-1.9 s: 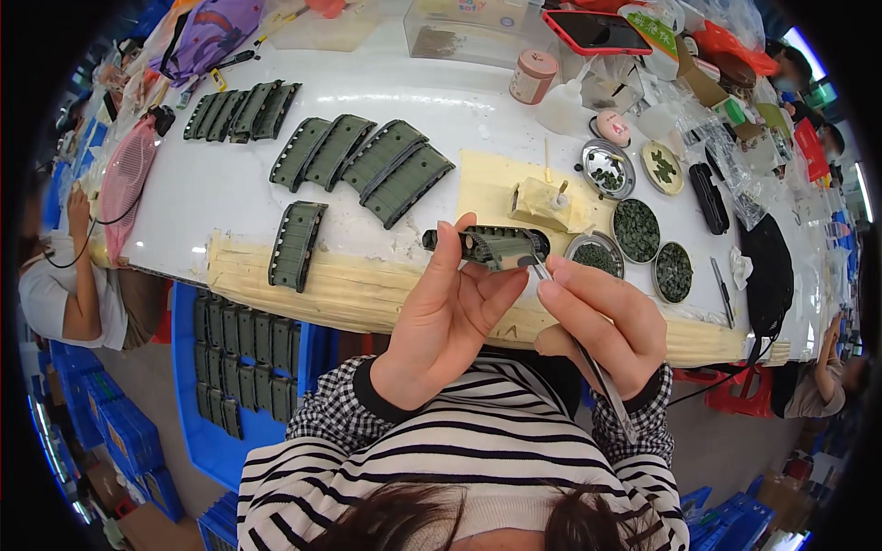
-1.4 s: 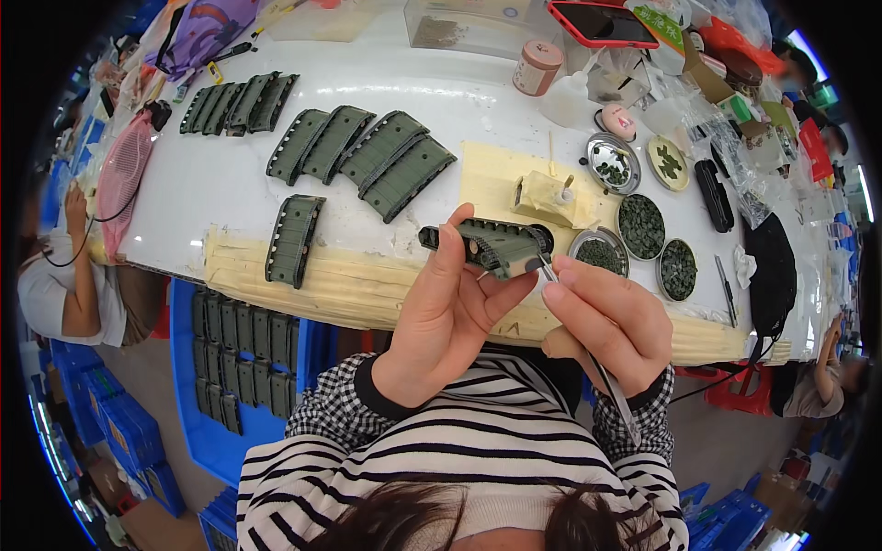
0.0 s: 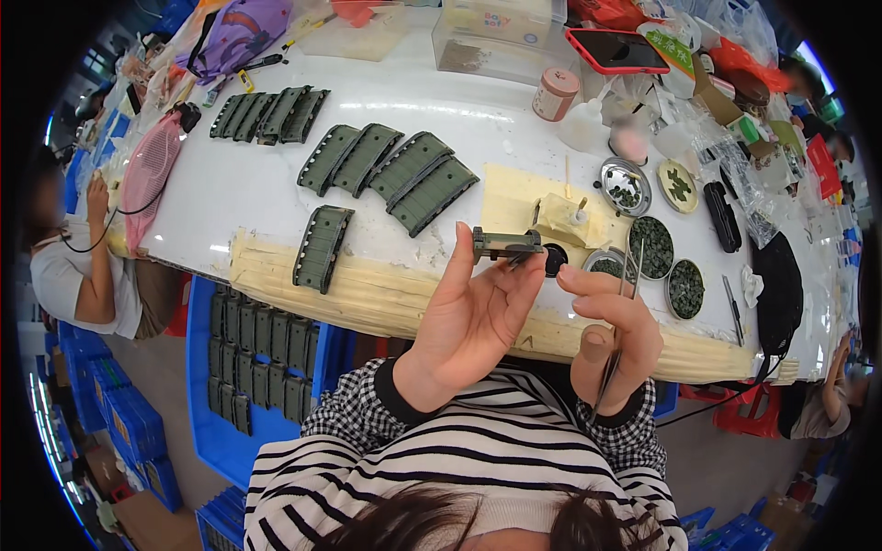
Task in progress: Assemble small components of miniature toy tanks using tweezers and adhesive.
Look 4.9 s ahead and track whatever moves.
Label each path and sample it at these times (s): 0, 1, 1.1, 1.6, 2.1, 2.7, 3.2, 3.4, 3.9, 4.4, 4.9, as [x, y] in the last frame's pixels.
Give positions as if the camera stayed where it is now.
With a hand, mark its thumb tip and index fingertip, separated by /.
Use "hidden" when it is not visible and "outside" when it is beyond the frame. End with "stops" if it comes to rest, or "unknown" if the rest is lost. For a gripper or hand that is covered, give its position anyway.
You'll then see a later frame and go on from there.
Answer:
green camouflage toy tank hull: [506, 245] [516, 308] stops
metal tweezers: [616, 331] [672, 278] [666, 282] [659, 269] [670, 279] [675, 282] [650, 333] [647, 332] [628, 329] [600, 346] [576, 354]
tiny dark green tank wheel: hidden hidden hidden hidden hidden hidden [603, 267] [588, 285] [554, 278] [554, 273] [547, 272]
left hand: [451, 228]/[525, 251] [524, 330]/[531, 288] [528, 327]/[532, 286] [522, 324]/[524, 282] [520, 325]/[523, 286] unknown
right hand: [563, 325]/[582, 298] [680, 258]/[680, 252] [667, 259]/[670, 254] [655, 248]/[664, 249] [666, 256]/[663, 240] [664, 258]/[666, 244] [613, 288]/[610, 267] [589, 294]/[588, 272] [566, 294]/[565, 274] [568, 288]/[573, 268] [568, 299]/[566, 269]

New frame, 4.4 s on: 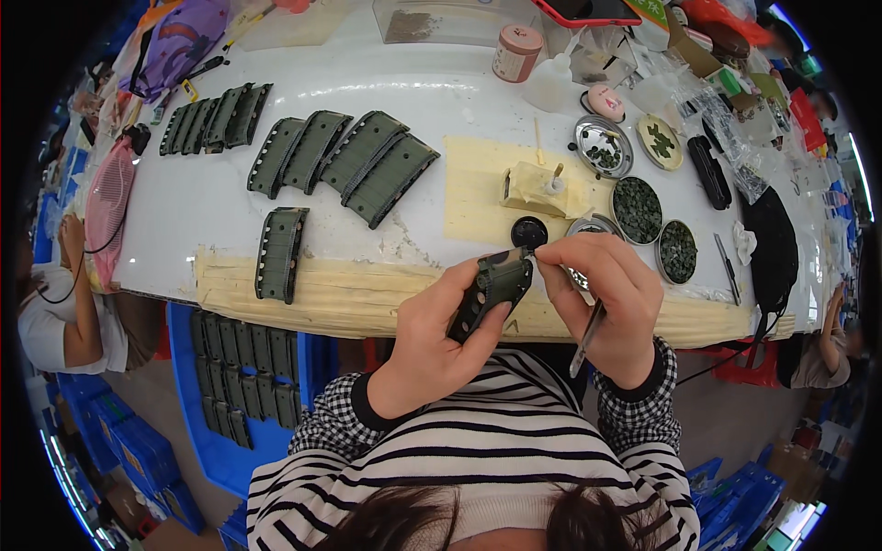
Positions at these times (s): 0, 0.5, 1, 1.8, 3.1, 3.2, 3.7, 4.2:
green camouflage toy tank hull: [493, 291] [495, 292] [501, 292] [476, 284] [474, 283] [473, 283] [516, 287] [505, 281]
metal tweezers: [590, 331] [565, 341] [590, 343] [694, 251] [696, 260] [706, 262] [610, 348] [555, 376]
tiny dark green tank wheel: hidden hidden hidden hidden hidden hidden [578, 288] [523, 294]
left hand: [499, 308]/[493, 259] [504, 309]/[502, 259] [509, 316]/[498, 261] [490, 301]/[486, 250] [487, 298]/[481, 246] [485, 298]/[480, 246] [525, 301]/[540, 296] [509, 292]/[517, 296]
right hand: [548, 268]/[552, 247] [550, 279]/[544, 248] [554, 285]/[569, 254] [678, 245]/[687, 245] [687, 256]/[692, 245] [692, 253]/[697, 245] [585, 295]/[596, 283] [542, 310]/[540, 293]

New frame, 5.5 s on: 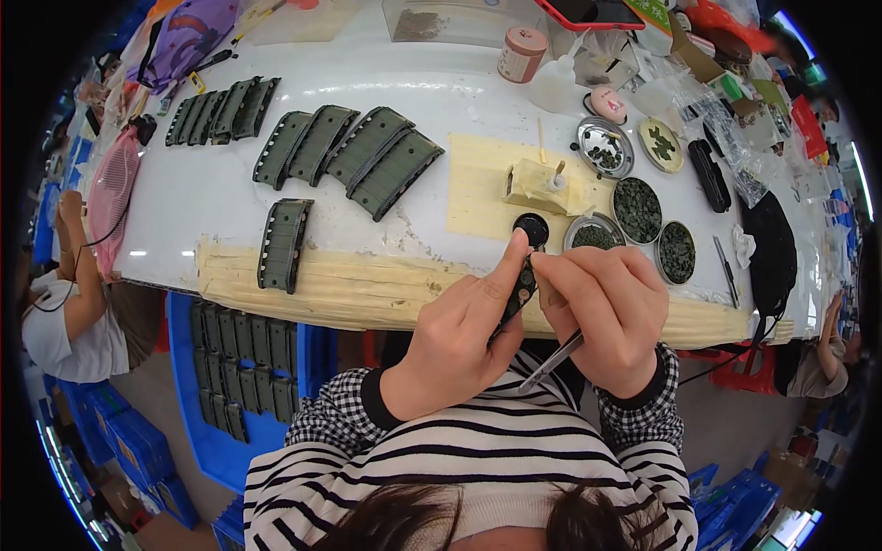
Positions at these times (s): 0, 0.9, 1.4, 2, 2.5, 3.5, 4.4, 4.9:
green camouflage toy tank hull: [520, 291] [520, 287] [522, 291] [519, 297] [501, 278] [481, 287] [489, 295] [473, 266]
metal tweezers: [558, 357] [554, 350] [593, 342] [584, 346] [646, 263] [670, 260] [661, 265] [583, 219]
thin glue applicator needle: [558, 171] [558, 171] [558, 171] [558, 171] [558, 171] [581, 195] [567, 228] [559, 173]
left hand: [503, 310]/[518, 229] [503, 309]/[514, 227] [512, 306]/[523, 225] [509, 306]/[522, 232] [498, 297]/[500, 252] [460, 256]/[503, 237] [471, 263]/[516, 246] [476, 273]/[475, 239]
right hand: [558, 295]/[553, 253] [563, 292]/[543, 248] [541, 284]/[548, 255] [536, 289]/[541, 261] [603, 204]/[604, 191] [611, 189]/[608, 177] [604, 215]/[590, 202] [566, 180]/[572, 169]

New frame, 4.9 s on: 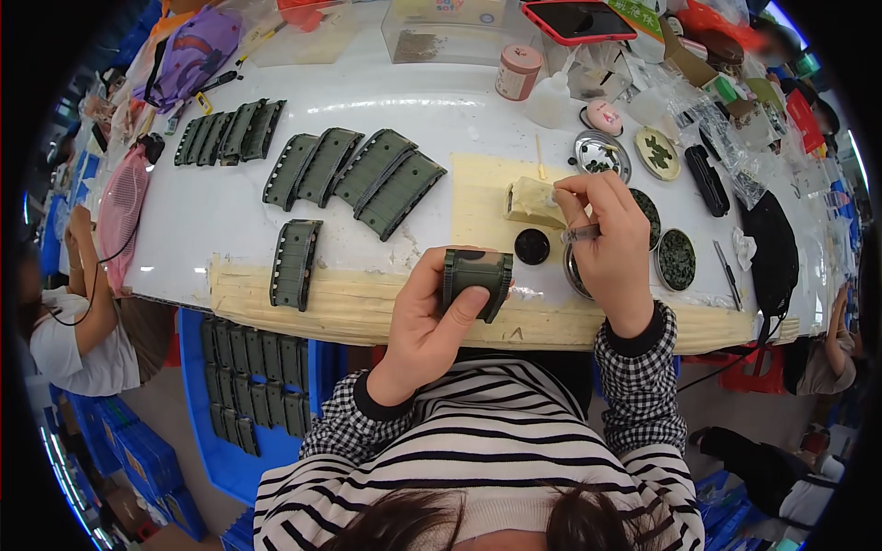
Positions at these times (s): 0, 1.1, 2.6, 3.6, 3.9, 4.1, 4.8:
green camouflage toy tank hull: [477, 282] [485, 292] [484, 291] [492, 309] stops
metal tweezers: [582, 233] [622, 305] [590, 308] [611, 339] stops
left hand: [479, 288]/[478, 256] [485, 302]/[484, 269] [487, 304]/[486, 266] [480, 291]/[511, 272] stops
right hand: [563, 196]/[569, 185] [553, 316]/[556, 274] [544, 317]/[546, 291] [559, 340]/[560, 294] [558, 337]/[555, 294] [559, 333]/[557, 294] [553, 328]/[553, 295]

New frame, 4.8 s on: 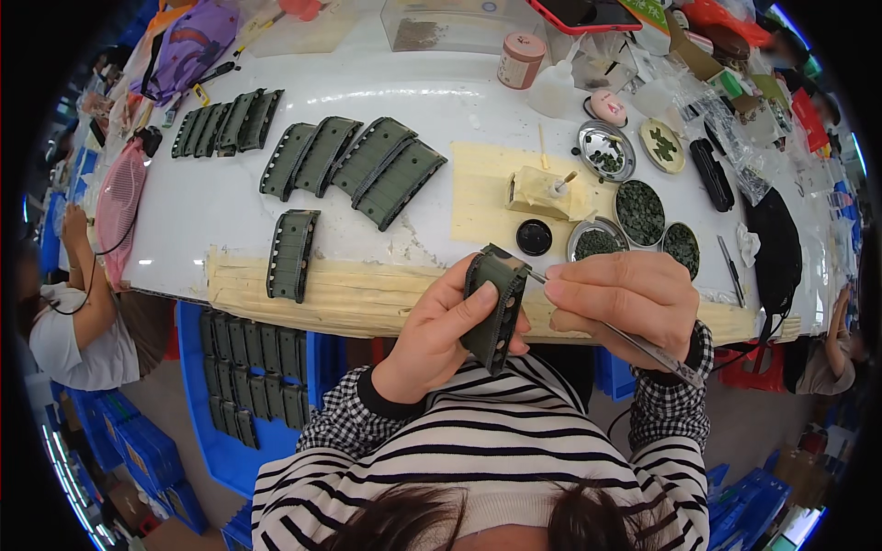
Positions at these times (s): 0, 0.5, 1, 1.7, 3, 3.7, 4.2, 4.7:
green camouflage toy tank hull: [493, 304] [490, 303] [487, 301] [487, 304] [483, 279] [494, 286] [509, 270] [498, 272]
metal tweezers: [615, 329] [625, 314] [622, 314] [616, 317] [627, 216] [638, 229] [629, 266] [619, 262]
thin glue applicator needle: [566, 179] [566, 179] [566, 179] [566, 179] [566, 179] [576, 176] [559, 262] [554, 254]
left hand: [483, 287]/[513, 266] [475, 279]/[508, 262] [472, 272]/[504, 263] [472, 276]/[504, 266] [430, 259]/[497, 244] [463, 282]/[514, 258] [504, 284]/[514, 233] unknown
right hand: [555, 322]/[556, 288] [573, 321]/[576, 274] [570, 323]/[570, 277] [555, 320]/[553, 278] [592, 180]/[596, 159] [604, 177]/[607, 171] [580, 245]/[577, 234] [568, 245]/[565, 235]

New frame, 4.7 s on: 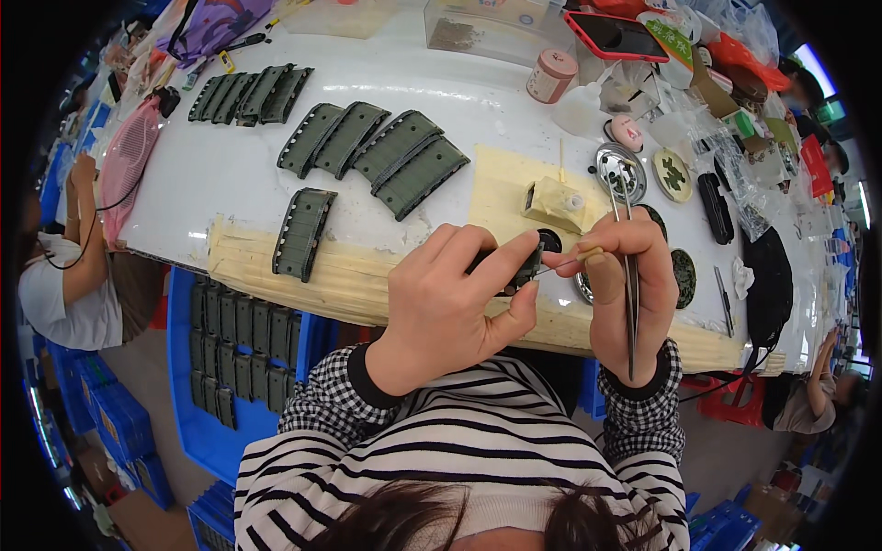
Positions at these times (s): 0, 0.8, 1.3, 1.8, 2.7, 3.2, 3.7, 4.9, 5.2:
green camouflage toy tank hull: [511, 273] [492, 273] [484, 268] [501, 275] [505, 293] [497, 283] [389, 241] [334, 235] [325, 236]
metal tweezers: [630, 275] [627, 239] [610, 231] [612, 339] [576, 351] [664, 306] [643, 328] [631, 331] [636, 333]
thin glue applicator needle: [572, 260] [590, 194] [579, 197] stops
right hand: [584, 254]/[583, 244] [601, 194]/[611, 186] [590, 205]/[598, 189] [554, 318]/[571, 266] [525, 335]/[525, 295] [660, 315]/[649, 266] [606, 323]/[607, 288] [582, 328]/[588, 296] [589, 328]/[593, 298]

